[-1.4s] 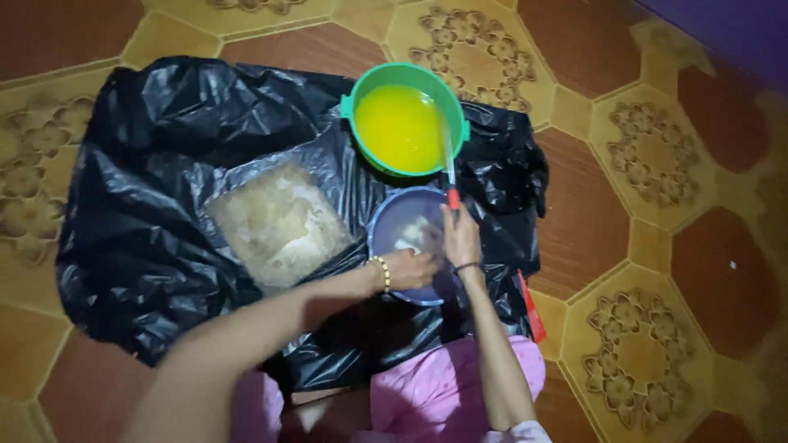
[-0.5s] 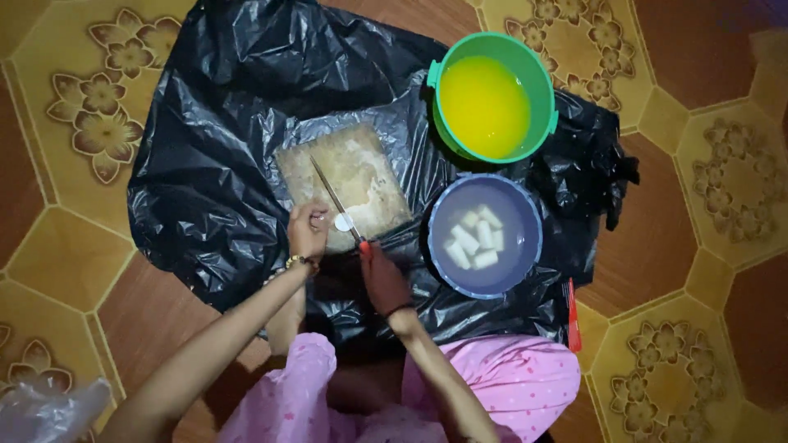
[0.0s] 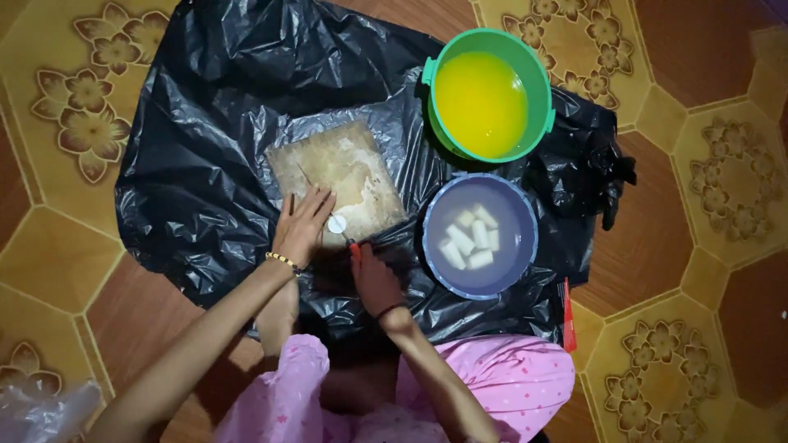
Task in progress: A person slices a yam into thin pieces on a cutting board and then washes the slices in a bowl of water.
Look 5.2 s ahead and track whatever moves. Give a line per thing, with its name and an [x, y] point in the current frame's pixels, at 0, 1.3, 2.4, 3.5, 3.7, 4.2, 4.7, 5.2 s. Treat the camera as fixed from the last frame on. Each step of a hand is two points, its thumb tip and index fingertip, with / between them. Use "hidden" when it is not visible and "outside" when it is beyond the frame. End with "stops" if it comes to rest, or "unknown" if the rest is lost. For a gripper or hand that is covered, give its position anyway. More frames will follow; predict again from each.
red-handled knife: [339, 226] [335, 227] [353, 212] [351, 218] [351, 221] [346, 241] [346, 243] [354, 238]
left hand: [324, 216]/[337, 195] [317, 220]/[338, 200] [332, 230]/[316, 227] [333, 232]/[328, 223] stops
right hand: [353, 259]/[360, 259] [353, 258]/[359, 256] [363, 253]/[371, 250] [363, 258]/[368, 254] [362, 260]/[367, 260] [360, 283]/[364, 271] [358, 278]/[366, 275] [362, 277]/[369, 278]

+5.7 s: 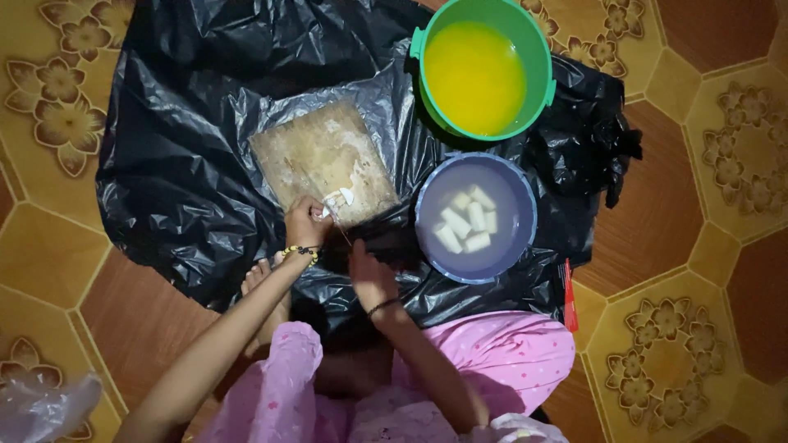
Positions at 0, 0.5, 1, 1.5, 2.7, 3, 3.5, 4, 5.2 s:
right hand: [352, 261]/[358, 253] [355, 261]/[361, 253] [357, 258]/[364, 255] [358, 264]/[366, 259] [354, 262]/[362, 266] [355, 262]/[363, 258] [348, 257]/[361, 245] [336, 241]/[345, 240] [342, 251]/[352, 249]

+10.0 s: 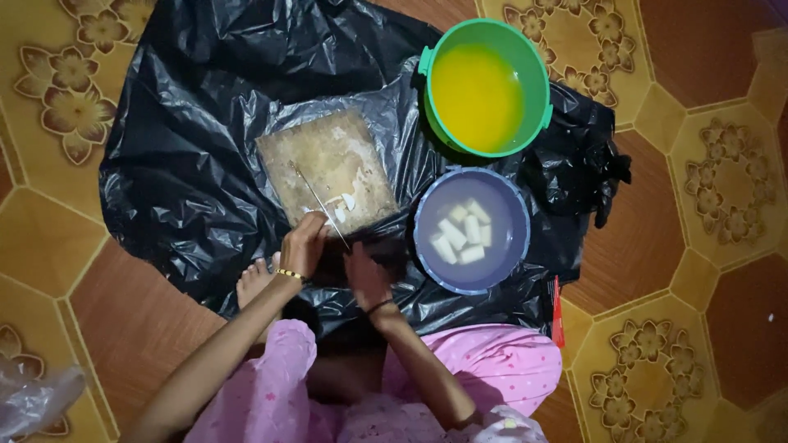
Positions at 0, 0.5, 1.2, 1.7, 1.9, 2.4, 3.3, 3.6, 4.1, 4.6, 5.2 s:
red-handled knife: [331, 221] [328, 218] [329, 217] [330, 214] [332, 218] [335, 209] [384, 190] [383, 190] [352, 220] [332, 218] [330, 217]
square wooden cutting board: [326, 176] [326, 176] [326, 176] [326, 176] [326, 176] [326, 176] [346, 181] [345, 180] [340, 186] stops
left hand: [328, 227]/[329, 223] [327, 224]/[327, 222] [327, 220]/[328, 215] [328, 220]/[328, 218] [328, 225]/[329, 222] [327, 224]/[328, 214] [313, 232]/[297, 203] [320, 236]/[307, 196] [335, 239]/[335, 230] stops
right hand: [346, 257]/[354, 253] [340, 255]/[348, 254] [339, 248]/[347, 237] [339, 250]/[350, 243] [340, 249]/[351, 244] [343, 243]/[352, 241] [388, 231]/[399, 209] [395, 231]/[395, 228] [362, 257]/[365, 257] [346, 263]/[350, 260] [342, 256]/[343, 247]

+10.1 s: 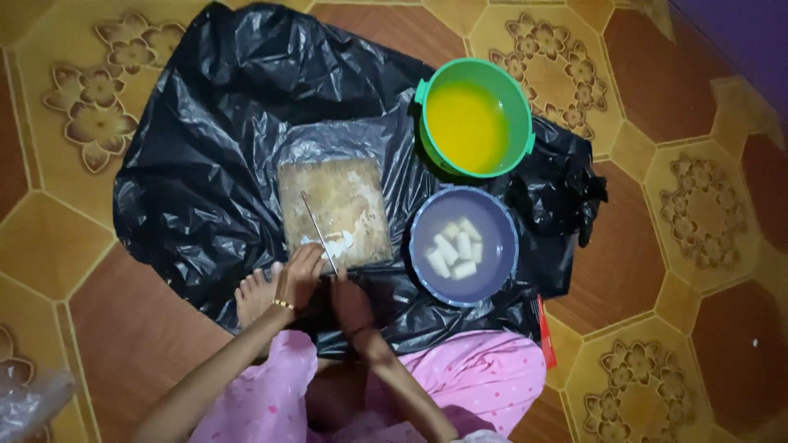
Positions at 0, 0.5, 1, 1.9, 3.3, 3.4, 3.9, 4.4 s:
right hand: [333, 283]/[339, 277] [344, 280]/[351, 278] [339, 291]/[343, 290] [335, 284]/[340, 282] [339, 291]/[343, 292] [339, 289]/[343, 290] [334, 284]/[336, 279] [336, 290]/[340, 291]

